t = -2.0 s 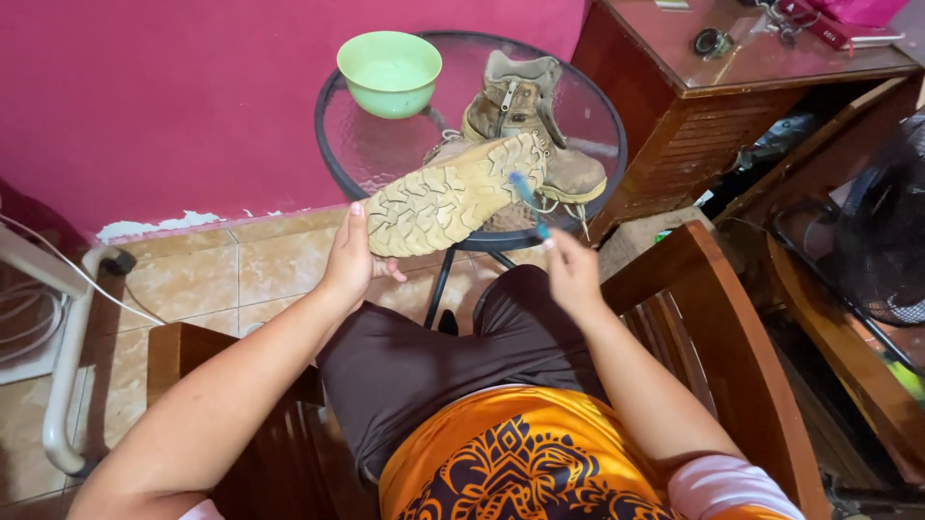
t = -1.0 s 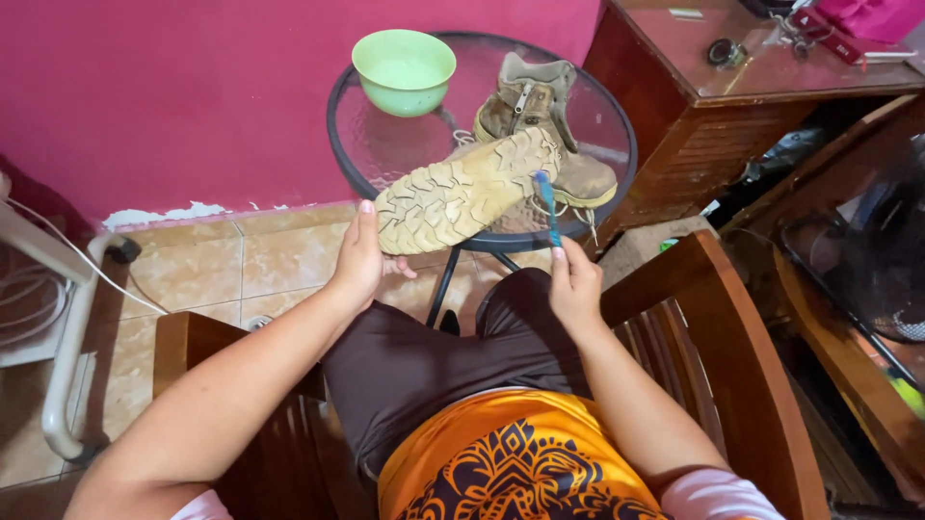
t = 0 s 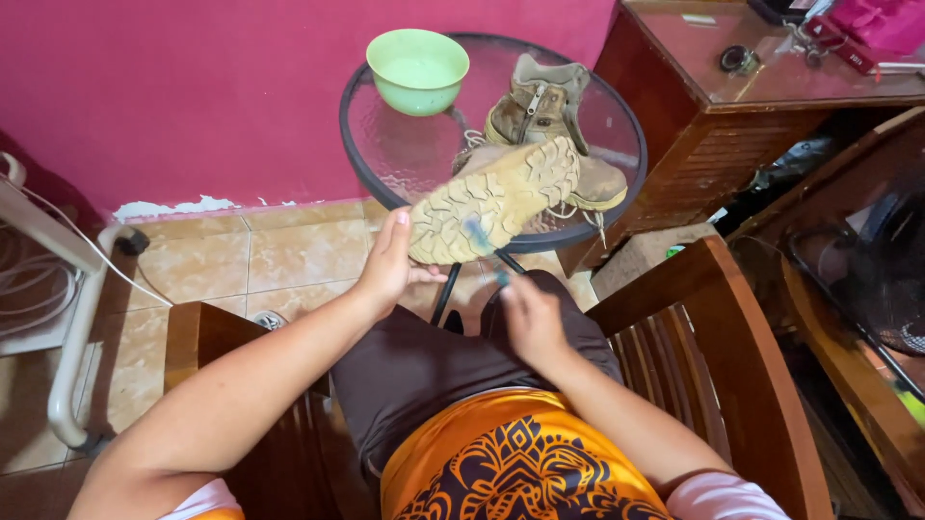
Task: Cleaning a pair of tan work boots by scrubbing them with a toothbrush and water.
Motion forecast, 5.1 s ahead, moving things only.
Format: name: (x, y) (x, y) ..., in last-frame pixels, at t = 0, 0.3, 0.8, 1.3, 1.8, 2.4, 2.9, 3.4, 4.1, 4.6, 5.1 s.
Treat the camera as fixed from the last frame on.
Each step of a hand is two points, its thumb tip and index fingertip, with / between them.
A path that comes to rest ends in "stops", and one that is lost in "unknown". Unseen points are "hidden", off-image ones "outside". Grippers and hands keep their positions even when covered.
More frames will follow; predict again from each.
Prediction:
tan work boot: (491, 199) (499, 204) (502, 206) (498, 211) (486, 192) (494, 195) (514, 212) (537, 227) (522, 215) (468, 212) (449, 191)
blue toothbrush: (490, 257) (462, 271) (478, 258) (517, 250) (560, 219) (595, 230) (613, 230) (606, 233) (608, 260) (529, 256) (493, 286)
left hand: (401, 212)/(416, 206) (418, 222)/(427, 211) (425, 229)/(435, 216) (429, 235)/(438, 212) (428, 250)/(433, 205) (431, 269)/(440, 224) (419, 249)/(432, 212) (431, 268)/(451, 229) (484, 301)/(455, 225) (461, 253)/(428, 211) (447, 236)/(412, 196)
right hand: (502, 294)/(493, 284) (491, 301)/(483, 295) (505, 290)/(497, 274) (539, 278)/(527, 268) (576, 253)/(564, 244) (589, 248)/(582, 245) (635, 237)/(603, 228) (651, 259)/(586, 243) (560, 281)/(570, 266) (484, 299)/(511, 245) (517, 303)/(501, 289)

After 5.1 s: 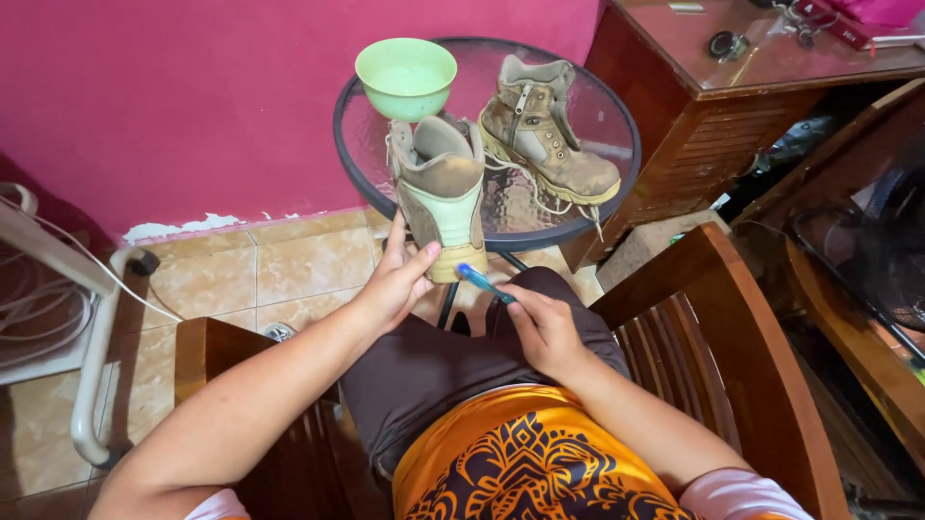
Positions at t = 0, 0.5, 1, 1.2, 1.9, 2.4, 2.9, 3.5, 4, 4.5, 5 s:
blue toothbrush: (488, 286) (507, 259) (496, 276) (499, 270) (509, 258) (503, 256) (469, 287) (507, 257) (522, 259) (504, 255) (486, 268)
right hand: (513, 302)/(496, 289) (527, 284)/(515, 281) (519, 300)/(509, 291) (521, 296)/(508, 288) (530, 284)/(514, 279) (523, 291)/(507, 286) (497, 311)/(488, 300) (526, 292)/(515, 280) (537, 287)/(517, 280) (522, 287)/(504, 289) (517, 290)/(505, 274)

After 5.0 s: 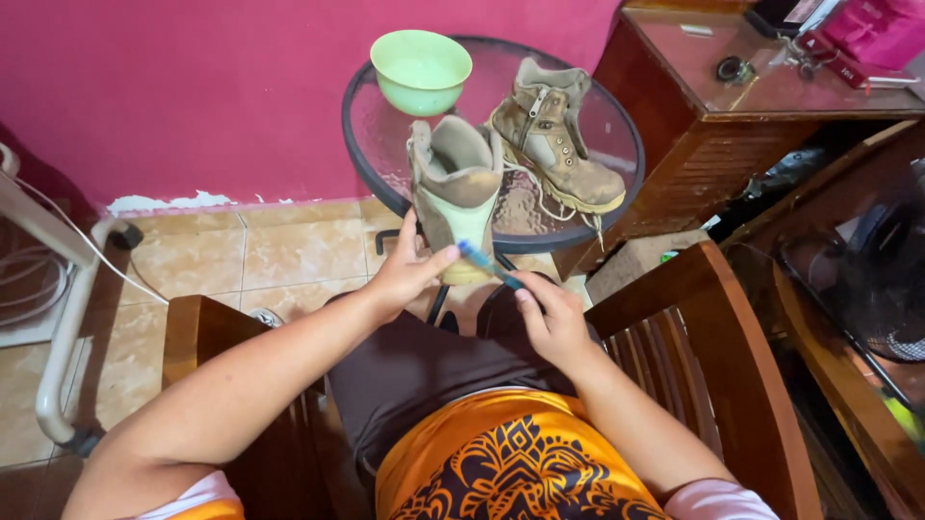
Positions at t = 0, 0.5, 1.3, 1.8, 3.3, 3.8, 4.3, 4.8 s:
blue toothbrush: (491, 267) (487, 214) (457, 198) (451, 212) (517, 236) (529, 205) (483, 236) (506, 233)
right hand: (521, 292)/(510, 275) (526, 235)/(517, 219) (517, 207)/(500, 200) (521, 223)/(492, 208) (546, 250)/(538, 237) (552, 233)/(544, 219) (501, 259)/(496, 246) (518, 267)/(505, 256)

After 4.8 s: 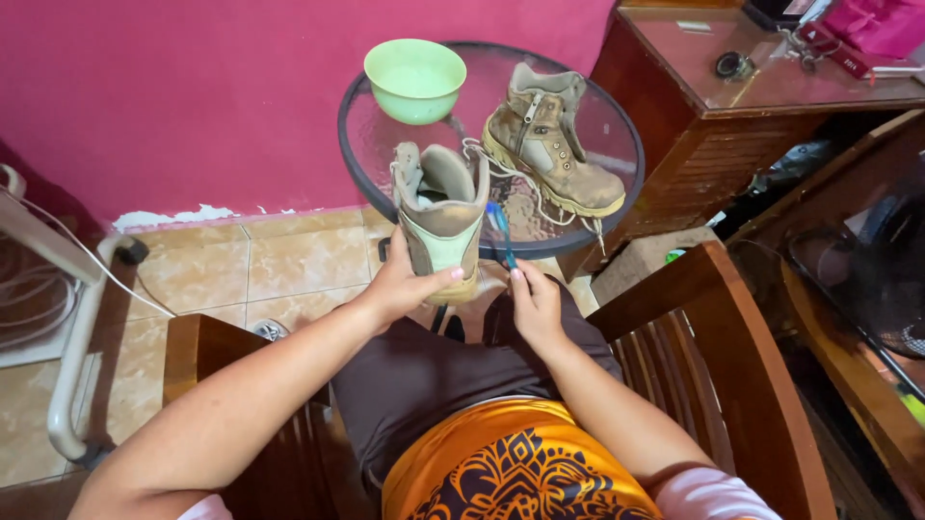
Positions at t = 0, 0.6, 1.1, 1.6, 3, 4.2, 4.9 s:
tan work boot: (439, 217) (430, 212) (428, 201) (440, 205) (445, 213) (446, 219) (439, 220)
blue toothbrush: (504, 238) (487, 261) (504, 249) (507, 241) (512, 219) (516, 226) (507, 231)
left hand: (466, 269)/(408, 217) (452, 251)/(407, 207) (424, 236)/(402, 201) (402, 226)/(407, 203) (423, 261)/(409, 209) (425, 265)/(410, 228) (422, 278)/(410, 233)
right hand: (517, 272)/(504, 262) (501, 289)/(491, 279) (521, 281)/(506, 272) (523, 278)/(508, 269) (525, 259)/(517, 231) (527, 268)/(525, 235) (532, 273)/(519, 246)

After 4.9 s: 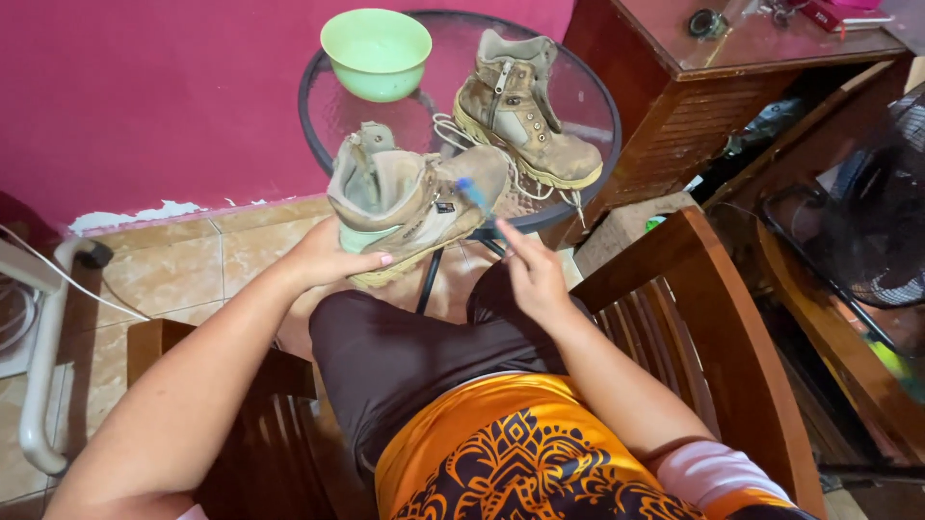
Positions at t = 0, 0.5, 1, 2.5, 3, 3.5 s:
blue toothbrush: (484, 209) (483, 216) (489, 167) (530, 186) (502, 224) (544, 174)
left hand: (398, 264)/(383, 217) (398, 265)/(383, 221) (401, 270)/(387, 222) (405, 251)/(388, 219) (394, 220)/(396, 211) (401, 221)/(402, 213)
right hand: (512, 251)/(498, 224) (512, 257)/(496, 230) (530, 206)/(505, 180) (578, 223)/(549, 197) (564, 238)/(528, 227) (583, 208)/(556, 184)

